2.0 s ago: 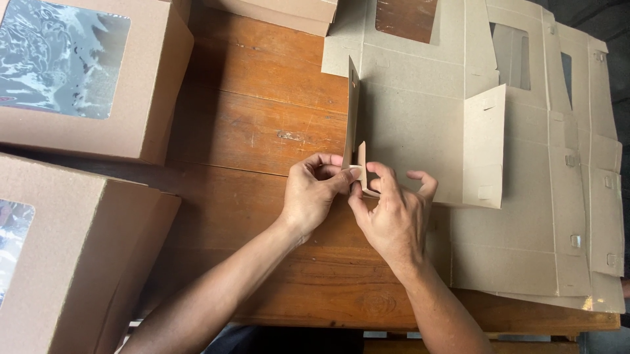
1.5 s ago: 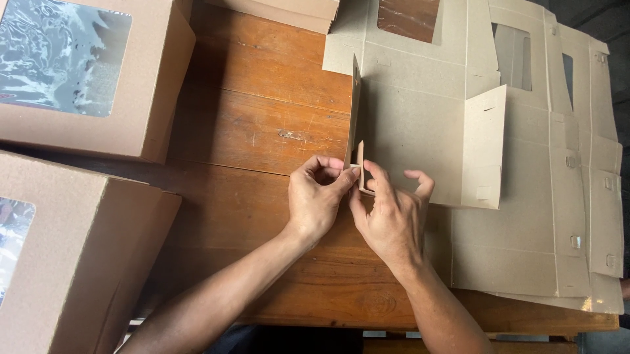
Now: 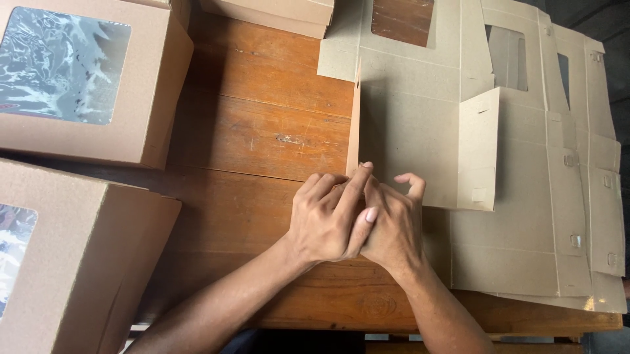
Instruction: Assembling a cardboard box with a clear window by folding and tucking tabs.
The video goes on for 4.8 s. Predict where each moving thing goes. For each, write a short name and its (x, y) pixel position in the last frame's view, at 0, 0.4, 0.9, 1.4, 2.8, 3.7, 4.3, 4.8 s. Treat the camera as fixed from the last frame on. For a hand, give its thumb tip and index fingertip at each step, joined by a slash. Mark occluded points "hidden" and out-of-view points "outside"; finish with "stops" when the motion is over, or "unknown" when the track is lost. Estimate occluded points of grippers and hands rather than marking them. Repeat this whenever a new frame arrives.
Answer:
cardboard box blank with clear window lid: (407, 102) (406, 102) (412, 101) (413, 100) (402, 153) (386, 160) (382, 160) (376, 162)
left hand: (372, 210)/(370, 168) (355, 176)/(353, 178) (355, 173)/(357, 173) (356, 173)/(361, 183) (314, 240)/(314, 219) (330, 144)/(323, 128) (316, 159)/(327, 147) (315, 157)/(323, 144)
right hand: (357, 205)/(354, 182) (344, 197)/(358, 183) (345, 202)/(354, 179) (342, 202)/(355, 179) (481, 152)/(509, 148) (439, 162)/(480, 145) (454, 164)/(484, 147) (454, 159)/(490, 145)

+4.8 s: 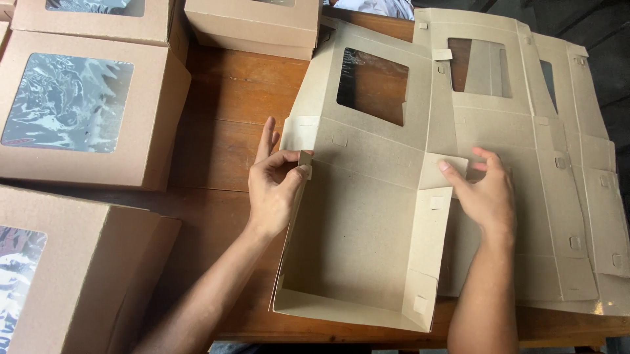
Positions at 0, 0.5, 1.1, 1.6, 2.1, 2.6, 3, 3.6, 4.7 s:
cardboard box blank with clear window lid: (364, 173) (369, 176) (367, 177) (363, 179) (363, 180) (367, 181) (365, 184) (367, 186) (373, 187)
left hand: (303, 171)/(311, 159) (300, 174)/(311, 161) (320, 174)/(290, 129) (301, 178)/(314, 136) (300, 151)/(308, 147) (313, 171)/(309, 145) (300, 177)/(308, 133) (316, 186)/(322, 133) (306, 162)/(301, 161)
right hand: (441, 166)/(477, 151) (447, 158)/(461, 147) (440, 160)/(460, 145) (426, 177)/(443, 141) (433, 169)/(445, 138) (447, 167)/(456, 150) (446, 172)/(460, 136) (432, 164)/(450, 161) (447, 200)/(459, 175)

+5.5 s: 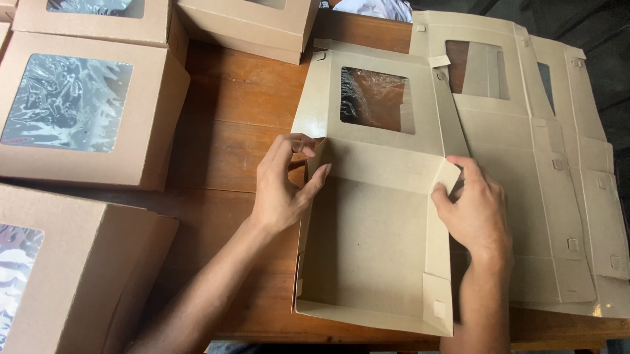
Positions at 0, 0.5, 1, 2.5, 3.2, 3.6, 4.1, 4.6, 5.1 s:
cardboard box blank with clear window lid: (372, 182) (376, 187) (380, 188) (357, 172) (353, 177) stops
left hand: (326, 166)/(310, 154) (319, 166)/(301, 191) (320, 183)/(307, 200) (296, 158)/(293, 159) (303, 161)/(292, 162) (294, 151)/(292, 160) (287, 168)/(287, 160) (292, 169)/(286, 156) (296, 172)/(289, 158)
right hand: (441, 189)/(452, 162) (444, 203)/(460, 187) (444, 213)/(461, 213) (423, 181)/(434, 183) (293, 203)/(303, 169) (302, 180)/(304, 153) (315, 182)/(309, 174) (309, 184)/(304, 176) (302, 182)/(301, 174)

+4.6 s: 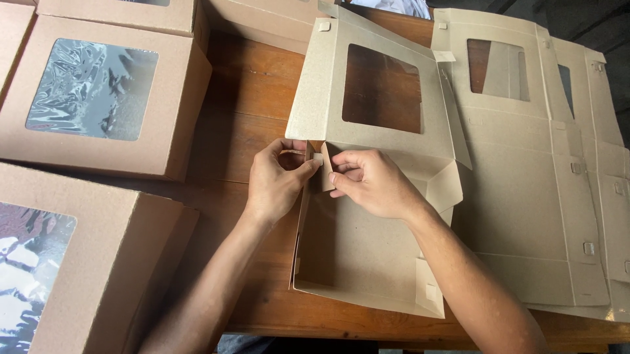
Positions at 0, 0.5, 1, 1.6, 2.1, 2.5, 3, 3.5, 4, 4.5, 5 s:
right hand: (331, 179)/(324, 171) (323, 177)/(322, 168) (327, 177)/(324, 160) (325, 179)/(326, 156) (324, 179)/(322, 159) (325, 181)/(322, 160) (325, 182)/(319, 159) (331, 180)/(322, 159) (326, 182)/(322, 158) (324, 180)/(320, 158) (319, 180)/(317, 158)

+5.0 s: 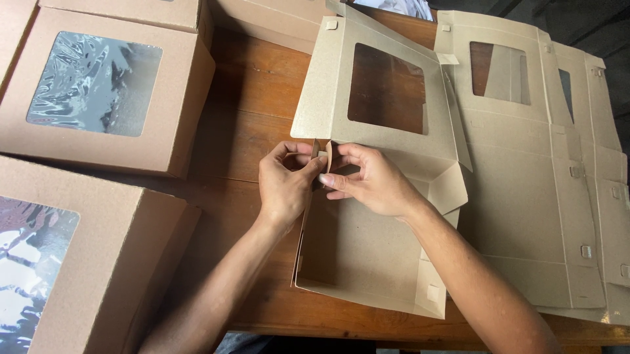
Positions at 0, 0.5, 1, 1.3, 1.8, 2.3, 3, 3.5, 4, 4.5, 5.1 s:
cardboard box blank with clear window lid: (379, 175) (380, 176) (380, 177) (379, 177) (379, 178) (377, 180) (376, 179) (360, 172) (341, 161) (334, 165) (342, 160)
left hand: (325, 158)/(313, 153) (320, 154)/(319, 153) (324, 157)/(324, 154) (331, 157)/(329, 156) (332, 162)/(321, 158) (319, 165)/(319, 161) (318, 170)/(314, 160) (297, 167)/(297, 158) (278, 160)/(276, 160) (262, 173)/(259, 175) (295, 143)/(276, 156)
right hand: (322, 179)/(320, 157) (320, 179)/(321, 159) (316, 179)/(320, 160) (314, 182)/(320, 162) (315, 182)/(318, 164) (326, 182)/(322, 157) (322, 177)/(328, 177) (441, 128)/(451, 122) (447, 143)/(442, 170) (409, 188)/(415, 168) (412, 184)/(419, 160)

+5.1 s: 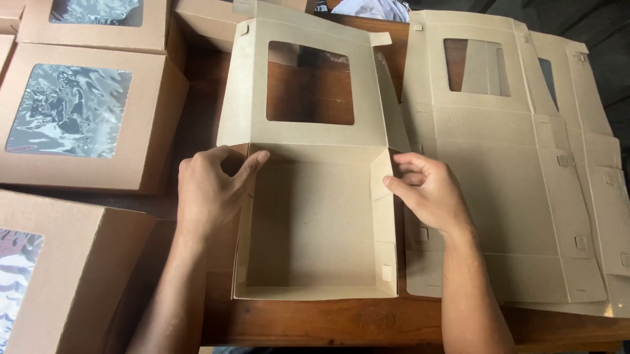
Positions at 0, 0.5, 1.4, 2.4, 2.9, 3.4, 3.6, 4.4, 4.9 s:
cardboard box blank with clear window lid: (313, 165) (313, 165) (305, 169) (330, 142) (345, 135) (324, 147) (320, 149) (320, 150) (387, 104)
left hand: (261, 152)/(246, 166) (240, 167)/(239, 167) (239, 171)/(238, 179) (267, 151)/(254, 156) (259, 154)/(266, 148) (238, 149)/(241, 159) (235, 152)/(240, 160) (238, 142)/(234, 146) (254, 146)/(257, 142)
right hand: (386, 185)/(394, 160) (384, 188)/(393, 167) (379, 186)/(384, 184) (413, 163)/(418, 189) (422, 168)/(414, 159) (392, 204)/(400, 153) (382, 206)/(392, 150) (383, 199)/(390, 151) (415, 167)/(448, 127)

